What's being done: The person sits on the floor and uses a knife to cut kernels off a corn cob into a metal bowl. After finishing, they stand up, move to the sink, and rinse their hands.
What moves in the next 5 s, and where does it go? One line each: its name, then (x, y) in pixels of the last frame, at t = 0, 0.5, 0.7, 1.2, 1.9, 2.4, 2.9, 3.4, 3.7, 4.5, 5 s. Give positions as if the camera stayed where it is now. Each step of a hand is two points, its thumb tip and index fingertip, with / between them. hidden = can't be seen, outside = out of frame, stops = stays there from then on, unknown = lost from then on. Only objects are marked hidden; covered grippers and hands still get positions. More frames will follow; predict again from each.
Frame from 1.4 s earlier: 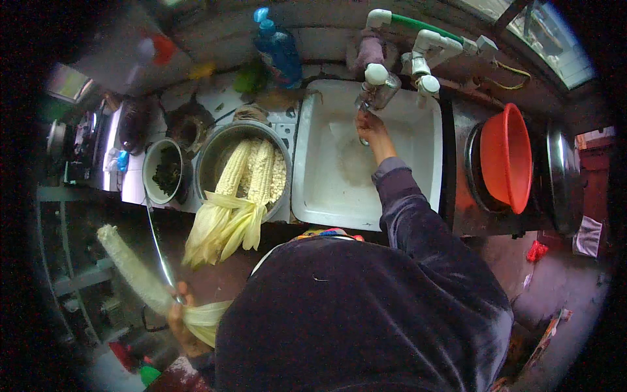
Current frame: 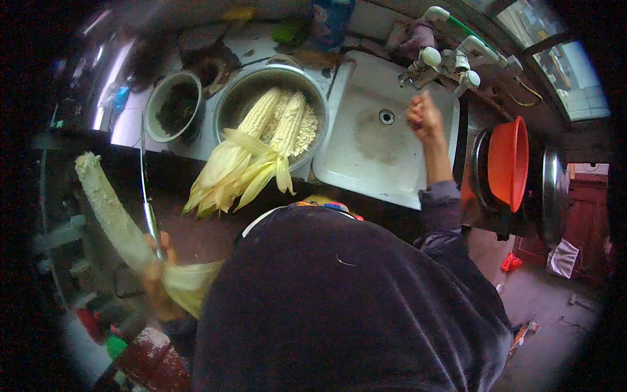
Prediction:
shaved corn cob with pulled-back husk: (125, 238) (126, 216) (130, 188) (181, 194) (264, 128) (235, 160) (250, 155) (250, 163) (245, 156) (260, 159) (255, 121)
steel cleaver: (146, 196) (146, 166) (168, 138) (215, 158) (291, 101) (290, 115) (315, 87) (264, 110) (237, 124) (249, 134) (247, 145)
left hand: (159, 260)/(152, 241) (147, 245)/(149, 225) (159, 227)/(166, 209) (214, 256)/(207, 224) (276, 182)/(275, 161) (247, 211)/(246, 181) (235, 153)/(257, 159) (239, 156)/(255, 163) (231, 153)/(256, 155) (260, 156)/(267, 157) (255, 157)/(265, 158)
right hand: (426, 93)/(417, 102) (344, 102)/(342, 101) (288, 134)/(282, 121) (420, 64)/(422, 49) (295, 131)/(277, 149) (301, 137)/(299, 139) (357, 122)/(355, 125) (304, 134)/(306, 132) (301, 136)/(290, 125) (303, 145)/(286, 131) (301, 151)/(286, 137)

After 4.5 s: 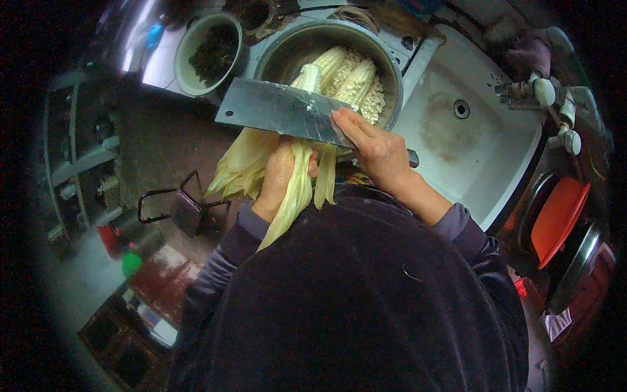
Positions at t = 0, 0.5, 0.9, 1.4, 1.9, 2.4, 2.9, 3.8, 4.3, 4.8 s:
shaved corn cob with pulled-back husk: (302, 145) (304, 93) (307, 88) (308, 81) (293, 134) (301, 129) (302, 103) hidden hidden hidden
steel cleaver: (292, 114) (287, 127) (285, 118) (290, 105) (293, 95) (307, 68) (294, 155) (294, 155) (287, 156) (289, 153)
left hand: (302, 142)/(311, 144) (297, 140)/(309, 142) (284, 129)/(308, 139) (284, 127)/(309, 138) (277, 130)/(302, 138) (276, 132)/(302, 149) (276, 127)/(304, 140) unknown
right hand: (359, 140)/(341, 120) (354, 148)/(340, 129) (357, 146)/(340, 125) (353, 137)/(336, 115) (355, 119)/(344, 101) (358, 106)/(346, 86) (365, 164)/(345, 147) (359, 161)/(340, 145) stops

